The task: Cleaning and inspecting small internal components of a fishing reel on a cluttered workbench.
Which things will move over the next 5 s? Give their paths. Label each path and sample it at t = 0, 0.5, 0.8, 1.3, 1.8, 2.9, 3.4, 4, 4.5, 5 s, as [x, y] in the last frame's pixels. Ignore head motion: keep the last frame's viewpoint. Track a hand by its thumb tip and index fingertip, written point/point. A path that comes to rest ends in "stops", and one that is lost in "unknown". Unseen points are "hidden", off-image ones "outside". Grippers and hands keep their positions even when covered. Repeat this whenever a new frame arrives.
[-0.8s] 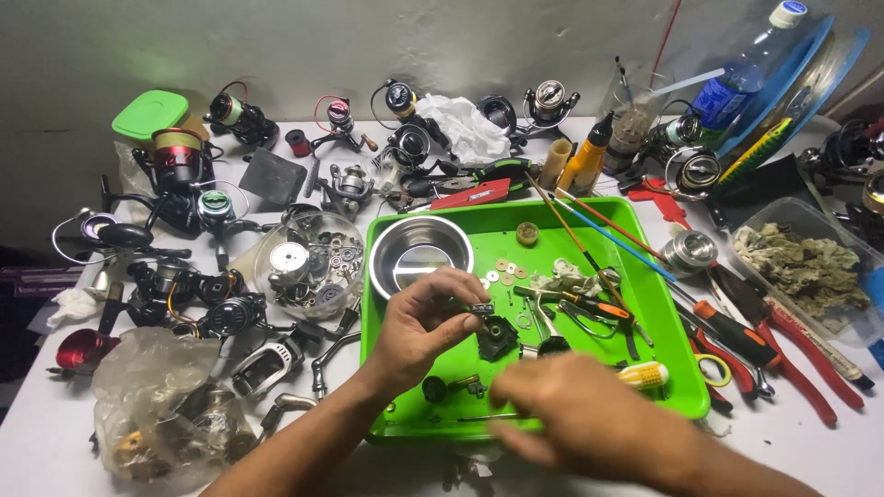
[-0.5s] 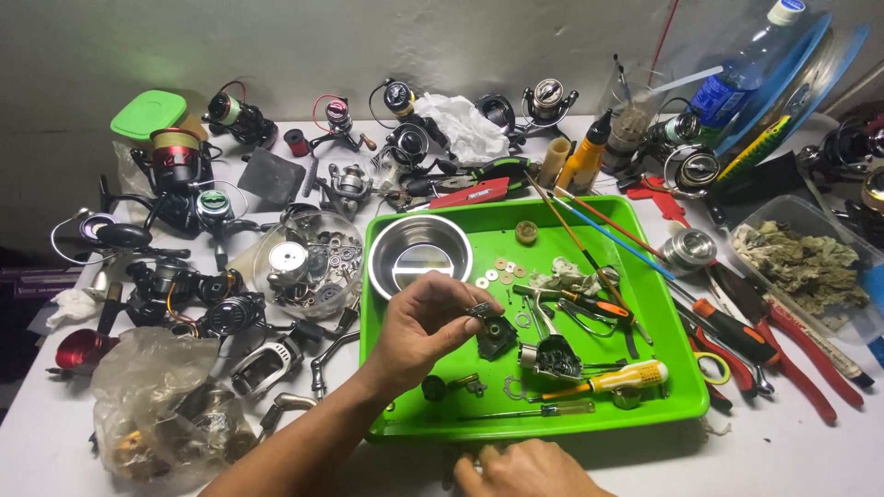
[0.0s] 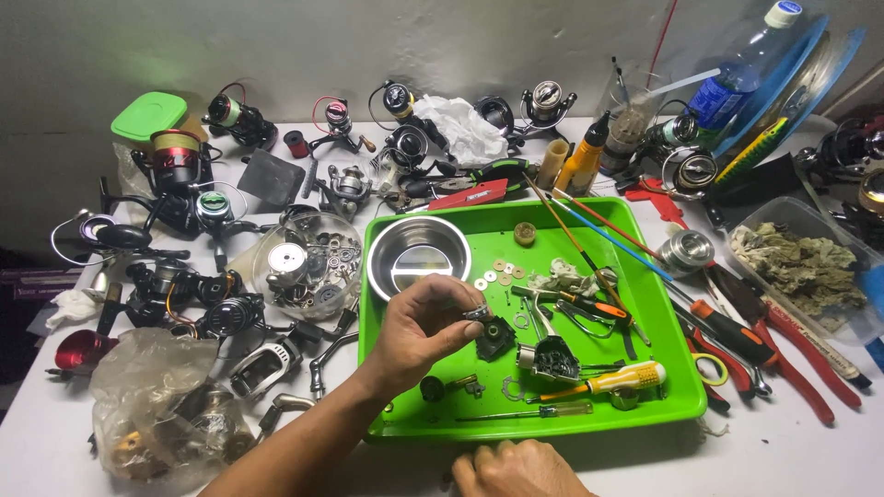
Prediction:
small metal reel part: [477, 315] [482, 324] hidden hidden hidden [486, 324] [489, 327] [493, 328] [496, 329] hidden
crumpled white cleaning rag: hidden [512, 326] [485, 333] [472, 321] [473, 321] [513, 287] [495, 301] [486, 340] [518, 301] [483, 329]
left hand: [478, 330]/[470, 310] [482, 337]/[481, 320] [493, 349]/[492, 327] [481, 338]/[480, 320] [474, 344]/[480, 320] [491, 340]/[490, 321] [490, 336]/[487, 319] [503, 348]/[498, 337] [496, 336]/[495, 323] [498, 344]/[491, 329]
right hand: [481, 470]/[486, 477] [529, 341]/[534, 337] [502, 335]/[506, 333] [504, 344]/[488, 324] [507, 337]/[487, 308] [542, 295]/[532, 273] [527, 304]/[523, 292] [507, 334]/[509, 327] [530, 295]/[523, 293] [497, 324]/[509, 324]

